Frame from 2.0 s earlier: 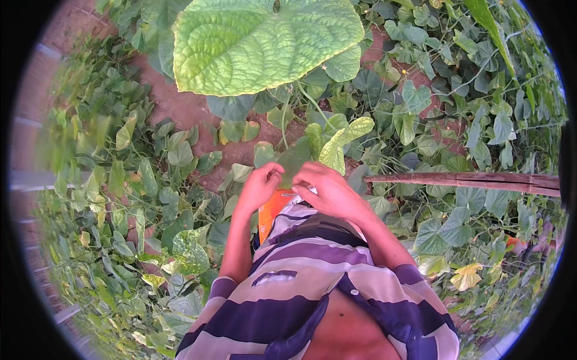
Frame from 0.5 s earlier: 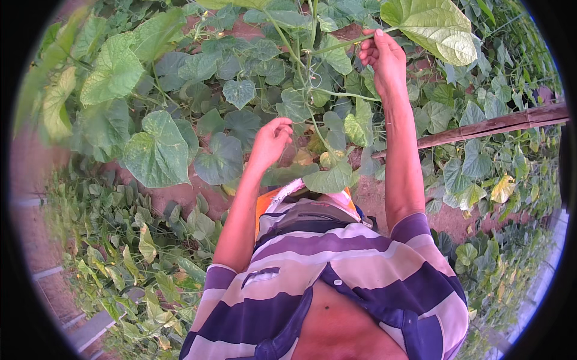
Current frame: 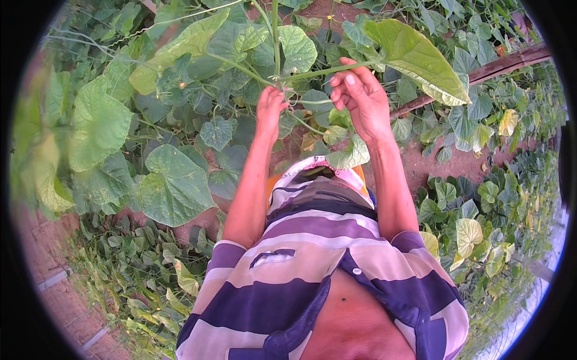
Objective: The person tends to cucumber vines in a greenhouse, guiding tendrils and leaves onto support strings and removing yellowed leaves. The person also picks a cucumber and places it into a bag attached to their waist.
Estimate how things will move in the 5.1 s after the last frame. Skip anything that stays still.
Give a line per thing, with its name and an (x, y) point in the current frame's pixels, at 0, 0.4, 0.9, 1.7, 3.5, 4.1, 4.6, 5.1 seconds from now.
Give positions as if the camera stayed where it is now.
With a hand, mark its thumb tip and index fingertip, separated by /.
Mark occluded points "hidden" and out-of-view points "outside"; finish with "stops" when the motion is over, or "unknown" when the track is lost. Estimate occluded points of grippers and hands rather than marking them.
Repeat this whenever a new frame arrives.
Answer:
cucumber vine with green leaves and yellow flowers: (278, 76) (305, 55) (274, 79) (269, 17) (351, 59) (378, 71) (365, 100) (371, 112)
twisted blue-grey support string: hidden hidden hidden outside hidden hidden (253, 32) (398, 32)
left hand: (280, 92)/(279, 85) (297, 107)/(300, 103) (264, 100)/(272, 99) (279, 106)/(284, 107) unknown
right hand: (351, 76)/(340, 63) (332, 133)/(331, 119) (339, 170)/(336, 166) (269, 51)/(279, 28) (342, 8)/outside (395, 12)/(380, 10) (373, 152)/(371, 152) (401, 113)/(403, 109)

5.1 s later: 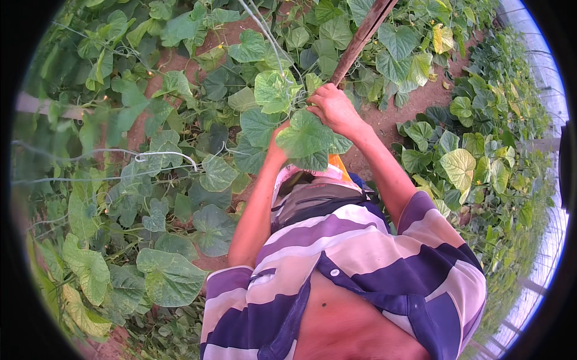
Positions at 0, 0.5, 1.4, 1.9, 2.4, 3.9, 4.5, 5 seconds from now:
cucumber vine with green leaves and yellow flowers: (287, 121) (277, 96) (278, 70) (296, 59) (279, 70) (296, 68) (261, 68) (257, 53)
twisted blue-grey support string: (266, 31) (278, 13) (278, 13) (167, 101) outside stops
left hand: (302, 133)/(301, 123) (283, 104)/(280, 101) (278, 88)/(275, 74) (274, 117)/(273, 122) (293, 82)/(286, 66) (307, 58)/(313, 58) (257, 71)/(257, 73) (248, 42)/(247, 40)
right hand: (313, 107)/(313, 101) (306, 76)/(302, 75) (296, 69)/(291, 65) (318, 47)/(301, 46) (296, 55)/(293, 50) outside outside outside

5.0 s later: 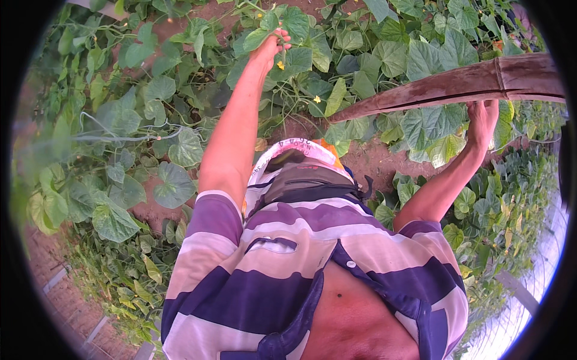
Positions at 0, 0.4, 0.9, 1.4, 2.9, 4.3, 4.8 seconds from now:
cucumber vine with green leaves and yellow flowers: (284, 45) (323, 60) (334, 78) (330, 68) (321, 59) (321, 62) (331, 61)
thin pale support string: (370, 15) (337, 15) (407, 37) (322, 13) (213, 44) outside (201, 40)
left hand: (280, 29)/(282, 26) (331, 54)/(336, 51) (348, 87)/(348, 75) (344, 70)/(343, 69) (347, 64)/(349, 56) (339, 73)/(345, 60) (351, 72)/(356, 61)
right hand: (481, 86)/(484, 76) (392, 92)/(390, 89) (355, 82)/(353, 80) (357, 74)/(360, 73) (356, 53)/(349, 44) (351, 53)/(350, 47) (367, 56)/(359, 53)

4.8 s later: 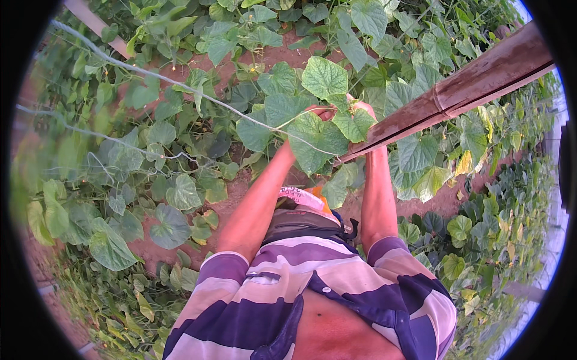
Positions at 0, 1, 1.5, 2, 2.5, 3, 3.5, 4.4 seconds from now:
cucumber vine with green leaves and yellow flowers: (316, 112) (329, 122) (322, 143) (292, 170) (292, 170) (292, 170) (303, 160) (291, 174)
thin pale support string: (203, 94) (237, 80) (376, 95) hidden hidden hidden hidden hidden
left hand: (331, 122)/(336, 111) (336, 85)/(332, 81) (261, 185)/(260, 186) (209, 224)/(212, 220) (202, 232)/(206, 229) (199, 244)/(203, 242) (198, 249)/(201, 248) (197, 259)/(199, 258)
right hand: (344, 106)/(338, 104) (340, 109)/(343, 102) (358, 115)/(359, 104) (324, 228)/(324, 227) (254, 250)/(256, 247) (280, 204)/(283, 199) (289, 206)/(296, 198) (293, 167)/(300, 166)

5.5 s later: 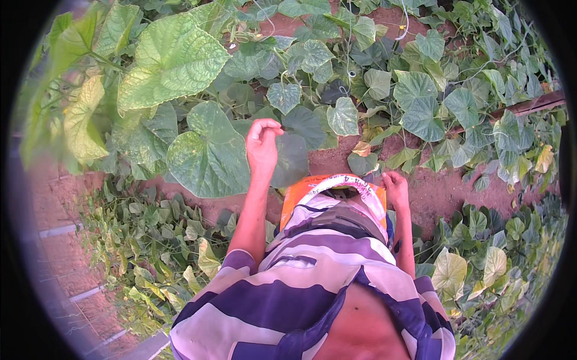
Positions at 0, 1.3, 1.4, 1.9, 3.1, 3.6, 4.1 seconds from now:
cucumber vine with a small dark cucumber: (167, 94) (158, 93) (156, 91) (164, 93) (180, 112) (180, 128) (200, 117)
left hand: (271, 128)/(276, 124) (173, 148)/(166, 140) (159, 130)/(153, 122) (172, 92)/(167, 83) (144, 87)/(151, 84) unknown
right hand: (384, 175)/(383, 178) (219, 144)/(196, 129) (219, 153)/(203, 139) (192, 185)/(181, 171) (266, 143)/(266, 141) (255, 127)/(257, 132) (270, 131)/(270, 130)

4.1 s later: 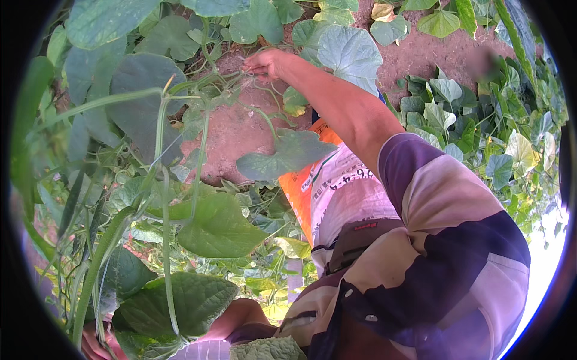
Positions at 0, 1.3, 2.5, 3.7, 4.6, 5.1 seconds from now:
cucumber vine with a small dark cucumber: (140, 189) (119, 202) hidden hidden hidden hidden
right hand: (245, 62)/(243, 62) (229, 114)/(220, 95) (452, 172)/(454, 153) unknown

